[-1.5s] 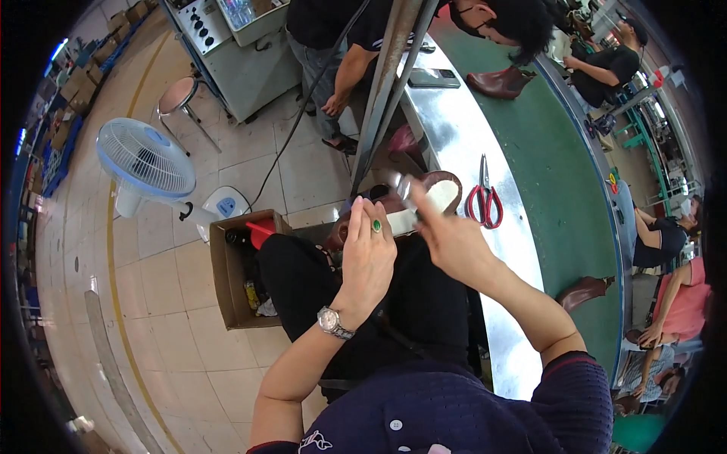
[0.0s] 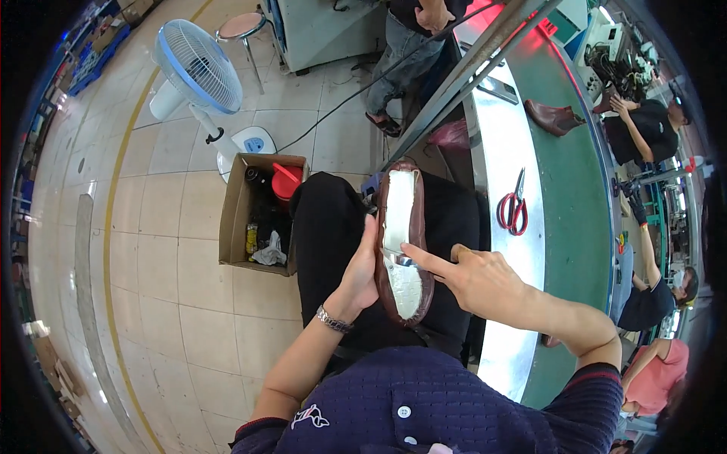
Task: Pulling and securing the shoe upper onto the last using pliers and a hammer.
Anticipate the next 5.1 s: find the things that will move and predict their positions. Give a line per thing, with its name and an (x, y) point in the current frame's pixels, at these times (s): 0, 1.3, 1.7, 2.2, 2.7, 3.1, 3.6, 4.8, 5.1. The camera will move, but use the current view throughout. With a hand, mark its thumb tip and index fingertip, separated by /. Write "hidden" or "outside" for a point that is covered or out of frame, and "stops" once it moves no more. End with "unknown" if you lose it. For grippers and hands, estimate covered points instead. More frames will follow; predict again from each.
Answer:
brown leather ankle boot on a last: (401, 241) (391, 244) (393, 243) (393, 241) (391, 247) (412, 226) (418, 262) (414, 268) (416, 283)
green-handled lasting pliers: (423, 266) (399, 222) (408, 226) (402, 247) (423, 198) (501, 229) (486, 296) (469, 301) (475, 300)
left hand: (371, 217)/(406, 219) (394, 251)/(387, 213) (383, 249)/(377, 223) (382, 269)/(370, 235) (396, 234)/(382, 212) (414, 294)/(387, 198) (419, 253)/(409, 219) (426, 232)/(414, 239) (425, 244)/(415, 253)
right hand: (451, 274)/(407, 245) (417, 245)/(386, 201) (423, 243)/(393, 205) (418, 266)/(381, 232) (416, 229)/(388, 182) (499, 237)/(479, 234) (455, 295)/(441, 302) (442, 296)/(439, 303) (440, 302)/(440, 307)

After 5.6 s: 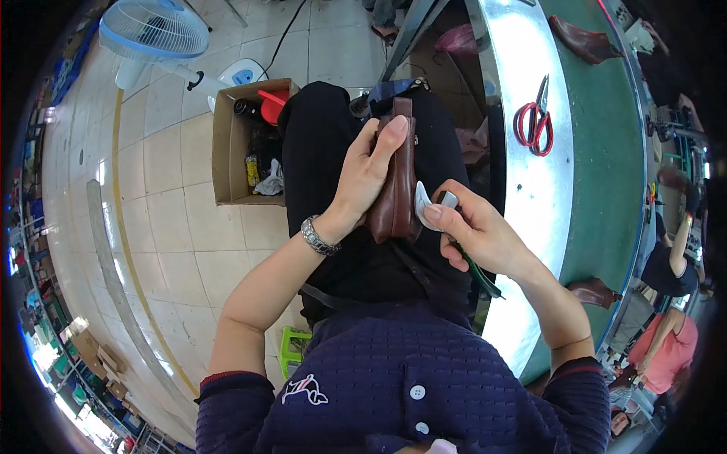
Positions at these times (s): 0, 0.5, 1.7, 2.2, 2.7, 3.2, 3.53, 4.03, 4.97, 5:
brown leather ankle boot on a last: (394, 182) (398, 178) (399, 194) (393, 186) (390, 182) (391, 185) (392, 188) (399, 196) (536, 125) (535, 125)
green-handled lasting pliers: (453, 236) (458, 239) (528, 209) stops
left hand: (401, 117)/(402, 141) (402, 117)/(400, 142) (406, 141)/(399, 163) (390, 129)/(397, 138) (406, 248)/(372, 184) (414, 254)/(366, 183) (410, 263)/(371, 182) (400, 234)/(378, 170) (527, 182)/(504, 115) (529, 181)/(504, 120)
right hand: (429, 208)/(435, 221) (428, 225)/(442, 218) (409, 215)/(415, 138) (400, 210)/(401, 142) (401, 213)/(403, 140) (406, 193)/(400, 128) (413, 167)/(396, 130) (424, 153)/(414, 146) (563, 58)/(551, 66) (559, 58)/(548, 67)

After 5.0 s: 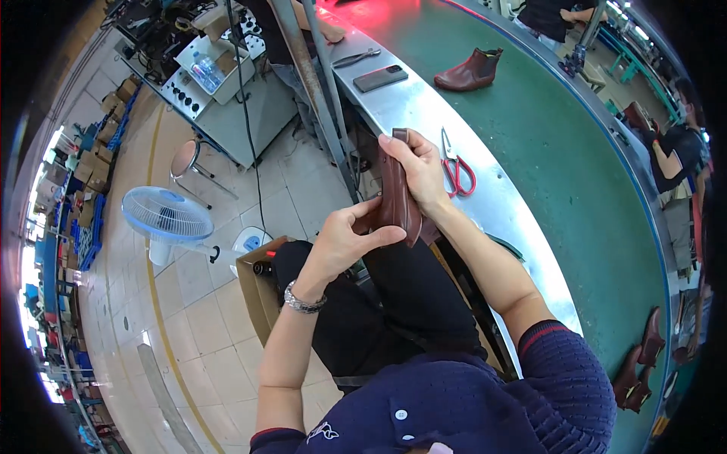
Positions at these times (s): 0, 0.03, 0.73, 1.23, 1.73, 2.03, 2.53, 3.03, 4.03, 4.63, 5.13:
brown leather ankle boot on a last: (398, 193) (397, 194) (401, 203) (388, 204) (393, 219) (395, 283) (427, 273) (409, 315) (413, 297) (395, 304) (416, 245)
left hand: (400, 234)/(387, 199) (401, 232)/(389, 203) (427, 260)/(380, 200) (414, 246)/(369, 192) (416, 262)/(370, 211) (408, 315)/(375, 286) (443, 329)/(426, 278) (422, 297)/(400, 279) (399, 274)/(404, 272) (404, 284)/(406, 257) (435, 320)/(451, 271)
right hand: (383, 138)/(385, 148) (381, 141)/(383, 151) (384, 143)/(387, 162) (401, 155)/(385, 138) (399, 247)/(388, 176) (436, 288)/(431, 204) (435, 303)/(450, 252) (439, 287)/(439, 248) (385, 269)/(390, 268) (388, 256)/(394, 256) (406, 166)/(408, 184)

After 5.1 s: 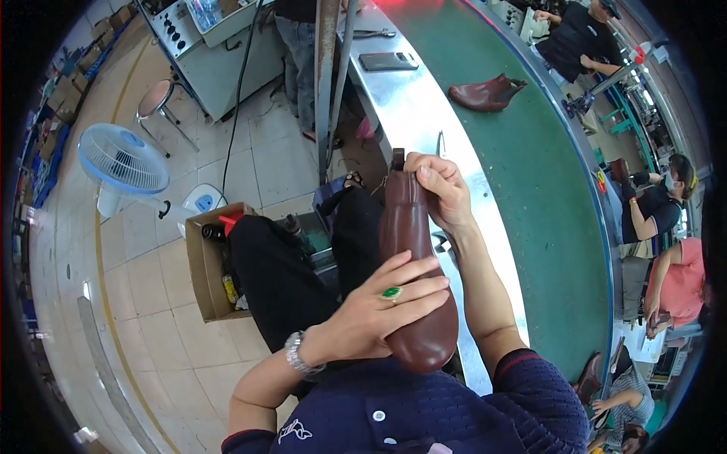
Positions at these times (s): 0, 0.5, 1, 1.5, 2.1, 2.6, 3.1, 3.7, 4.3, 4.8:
brown leather ankle boot on a last: (412, 259) (397, 274) (401, 273) (395, 293) (403, 284) (435, 250) (392, 259) (386, 273) (386, 264) (393, 244)
left hand: (416, 340)/(449, 297) (404, 350)/(424, 312) (404, 346)/(428, 312) (391, 347)/(413, 340) (409, 339)/(427, 320) (504, 304)/(489, 222) (352, 232)/(356, 220) (371, 221)/(411, 245) (385, 192)/(406, 242) (393, 160)/(409, 196)
right hand: (421, 169)/(413, 187) (420, 179)/(403, 205) (380, 214)/(388, 229) (443, 241)/(427, 239) (435, 293)/(417, 277) (453, 241)/(439, 218) (418, 234)/(370, 238) (417, 243)/(366, 255) (402, 240)/(362, 238) (407, 220)/(369, 215)

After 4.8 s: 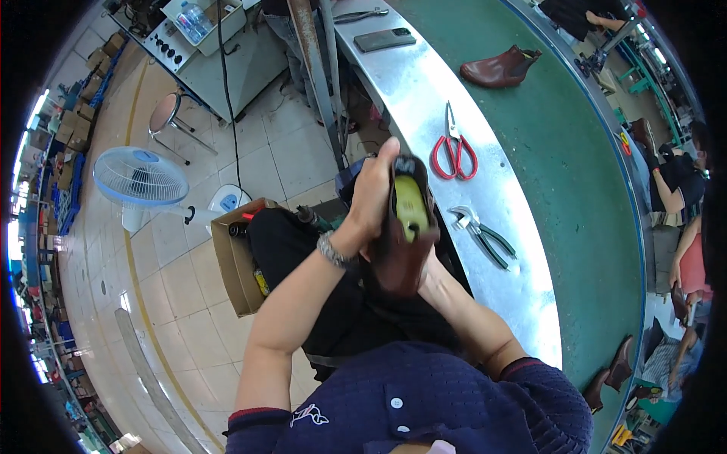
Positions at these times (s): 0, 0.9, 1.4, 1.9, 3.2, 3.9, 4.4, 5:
brown leather ankle boot on a last: (402, 227) (393, 231) (365, 272) (349, 279) (339, 275) (348, 265) (348, 263) (337, 272)
green-handled lasting pliers: (480, 233) (480, 233) (478, 228) (439, 263) (395, 283) (410, 261) (467, 225) (478, 235)
left hand: (389, 142)/(411, 176) (380, 170)/(401, 188) (345, 231)/(365, 240) (336, 245)/(325, 220) (324, 236)/(319, 216) (328, 224)/(319, 216) (349, 291)/(333, 264) (358, 307)/(338, 278)
right hand: (416, 201)/(376, 200) (413, 226)/(370, 233) (481, 240)/(489, 214) (438, 269)/(426, 268) (356, 287)/(394, 295) (378, 259)/(410, 282) (453, 220)/(458, 193) (336, 220)/(325, 206)

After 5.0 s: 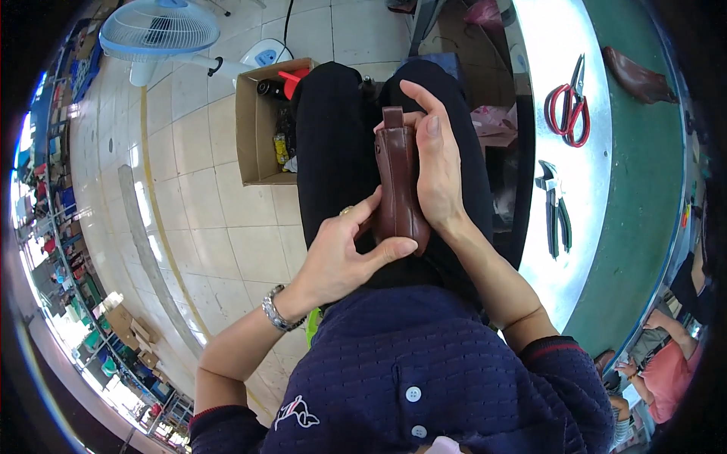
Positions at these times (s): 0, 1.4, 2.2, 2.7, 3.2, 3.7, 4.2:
brown leather ankle boot on a last: (399, 187) (439, 172) (550, 24) (575, 69) (567, 77) (250, 67) (190, 139)
left hand: (412, 249)/(391, 190) (436, 227)/(401, 118) (507, 120)/outside (532, 136)/outside (528, 153)/(541, 4) (316, 136)/(187, 37) (260, 179)/(151, 128)
right hand: (433, 118)/(410, 89) (525, 103)/(468, 67) (517, 158)/(629, 59) (546, 187)/(623, 92) (541, 203)/(612, 115) (541, 175)/(548, 154) (549, 207)/(573, 186)

